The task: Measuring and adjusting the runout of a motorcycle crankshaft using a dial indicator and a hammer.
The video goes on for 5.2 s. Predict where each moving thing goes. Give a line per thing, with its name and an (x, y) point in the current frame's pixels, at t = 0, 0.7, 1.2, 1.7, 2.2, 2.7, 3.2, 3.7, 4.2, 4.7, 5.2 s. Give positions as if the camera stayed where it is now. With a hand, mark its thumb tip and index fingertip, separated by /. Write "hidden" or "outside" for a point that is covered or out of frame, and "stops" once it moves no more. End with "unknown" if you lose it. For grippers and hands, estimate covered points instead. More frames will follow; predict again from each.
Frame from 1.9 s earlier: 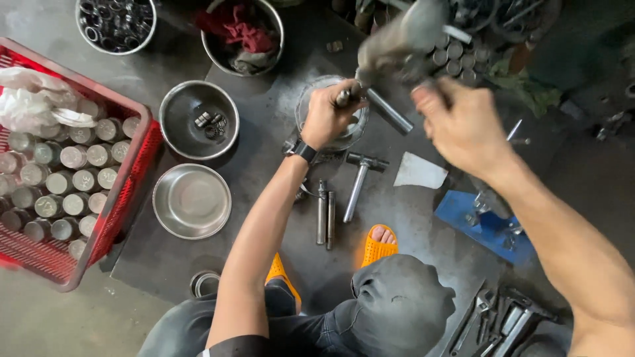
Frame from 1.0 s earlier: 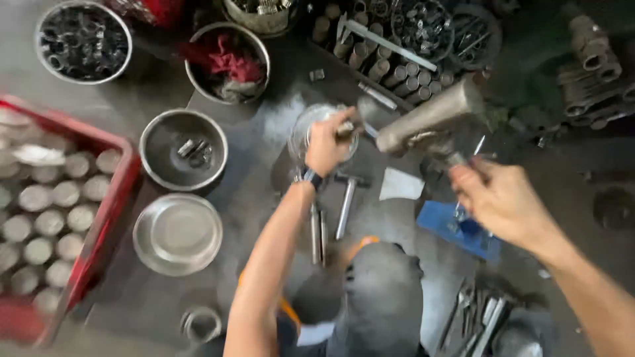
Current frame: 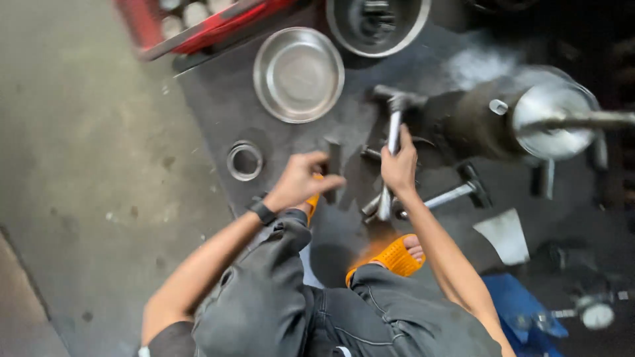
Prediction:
steel crankshaft with connecting rod: (556, 121) (556, 121) (559, 120) (542, 126) (454, 137) (481, 172) outside outside outside (555, 356) (532, 339)
large metal-handled hammer: (394, 137) (419, 154) stops
dark steel punch rod: (332, 171) (393, 183) (369, 185) stops
left hand: (344, 183)/(332, 175) (393, 194)/(387, 199) (602, 154)/(623, 83) (617, 133)/(627, 96) (433, 87)/(491, 91) (485, 129)/(546, 131) outside outside outside (561, 335)/(574, 331) (562, 332)/(569, 323)
right hand: (387, 147)/(404, 125) (385, 190)/(385, 194) (414, 198)/(413, 218) (418, 259)/(413, 268) (439, 210)/(432, 218) (452, 245)/(502, 211) outside outside outside outside outside

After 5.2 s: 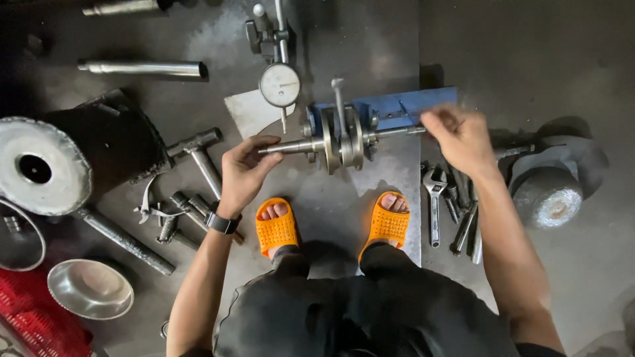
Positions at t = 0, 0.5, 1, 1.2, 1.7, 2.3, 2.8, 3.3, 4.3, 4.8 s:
dial indicator on magnetic stand: (280, 84) (280, 84) (280, 84) (280, 84) (280, 84) (280, 84) (292, 89) (292, 98) stops
left hand: (281, 153)/(277, 137) (277, 146)/(279, 155) (280, 163)/(271, 138) (285, 175)/(278, 157) (308, 194)/(308, 185) (256, 123)/(249, 109) (280, 63)/(255, 16) (285, 71)/(254, 21) stops
right hand: (424, 117)/(421, 118) (409, 128)/(408, 137) (405, 140)/(413, 120) (410, 133)/(410, 120) (403, 137)/(407, 133) (415, 134)/(408, 111) (415, 123)/(404, 119) (414, 121)/(415, 135) (404, 144)/(403, 120) (418, 119)/(429, 128)

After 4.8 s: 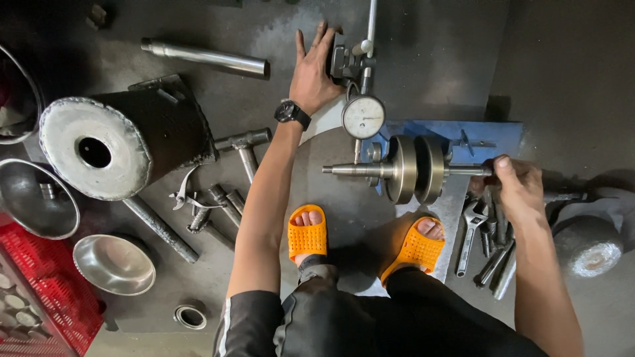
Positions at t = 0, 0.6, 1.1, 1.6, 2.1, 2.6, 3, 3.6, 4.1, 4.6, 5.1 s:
left hand: (351, 82)/(333, 27) (352, 223)/(352, 213) (370, 200)/(359, 176) (383, 203)/(370, 162) (381, 202)/(372, 169) (380, 201)/(372, 174) stops
right hand: (497, 159)/(503, 168) (480, 179)/(483, 166) (498, 168)/(487, 170) (492, 167)/(485, 180) (495, 171)/(487, 167) (489, 174)/(486, 173) (488, 175)/(487, 173) (499, 160)/(488, 183) (489, 166)/(484, 177) (488, 169)/(482, 179) (483, 182)/(487, 166)

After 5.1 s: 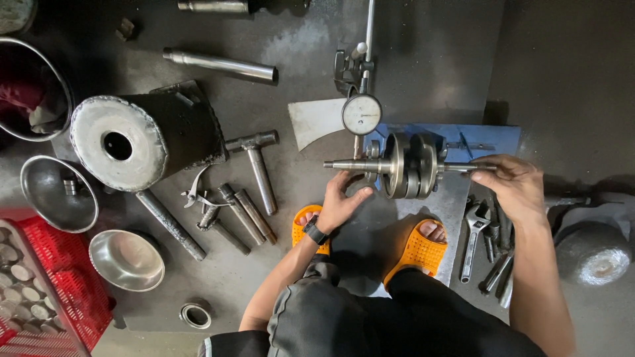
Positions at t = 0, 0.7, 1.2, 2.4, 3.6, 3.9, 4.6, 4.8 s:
steel crankshaft with connecting rod: (411, 166) (410, 165) (489, 292) outside (449, 205) (417, 180) (416, 172) (413, 171)
left hand: (370, 191)/(365, 171) (361, 177)/(357, 174) (447, 230)/(471, 217) (590, 219)/(591, 191) (389, 217)/(384, 206) (369, 185)/(365, 183) (369, 177)/(365, 175) (365, 181)/(365, 173)
right hand: (473, 177)/(477, 161) (469, 177)/(480, 166) (453, 258)/(489, 222) outside (510, 220)/(510, 200) (464, 189)/(465, 181) (467, 183)/(470, 172) (491, 172)/(484, 189)

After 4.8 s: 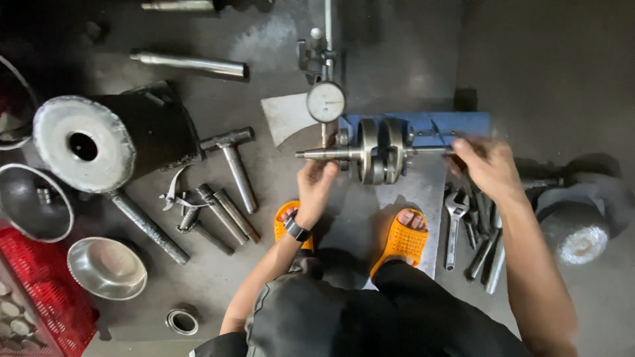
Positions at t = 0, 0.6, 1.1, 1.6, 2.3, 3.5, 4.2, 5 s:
steel crankshaft with connecting rod: (381, 152) (381, 151) (381, 152) (381, 151) (391, 185) outside outside (394, 183)
left hand: (336, 164)/(336, 156) (343, 172)/(337, 144) (343, 172)/(336, 141) (339, 168)/(337, 143) (333, 187)/(335, 179) (502, 200)/(497, 173) (466, 201)/(465, 185) (338, 197)/(337, 189)
right hand: (453, 148)/(448, 165) (448, 158)/(445, 149) (444, 164)/(447, 144) (447, 154)/(443, 151) (453, 185)/(460, 202) outside outside (451, 195)/(450, 173)

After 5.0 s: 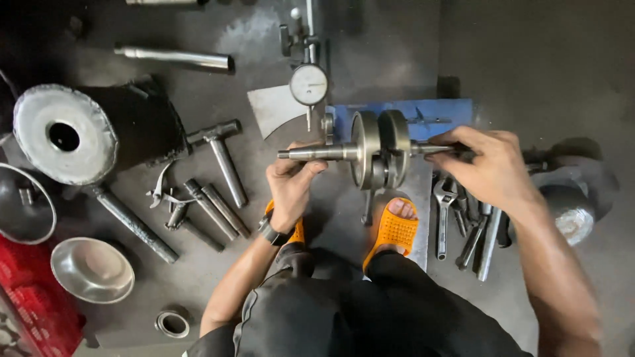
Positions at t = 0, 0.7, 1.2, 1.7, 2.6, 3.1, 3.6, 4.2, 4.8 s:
steel crankshaft with connecting rod: (380, 150) (365, 132) stops
left hand: (325, 164)/(323, 157) (321, 142)/(319, 145) (326, 154)/(320, 128) (325, 153)/(323, 131) (326, 155)/(329, 140) (325, 154)/(326, 131) (326, 154)/(323, 129) (325, 155)/(326, 134) (320, 151)/(325, 134)
right hand: (437, 161)/(435, 139) (411, 135)/(412, 124) (432, 119)/(423, 140) (427, 134)/(424, 129) (428, 140)/(425, 115) (434, 122)/(425, 141) (426, 137)/(424, 127) (430, 126)/(424, 137) (426, 141)/(428, 124)

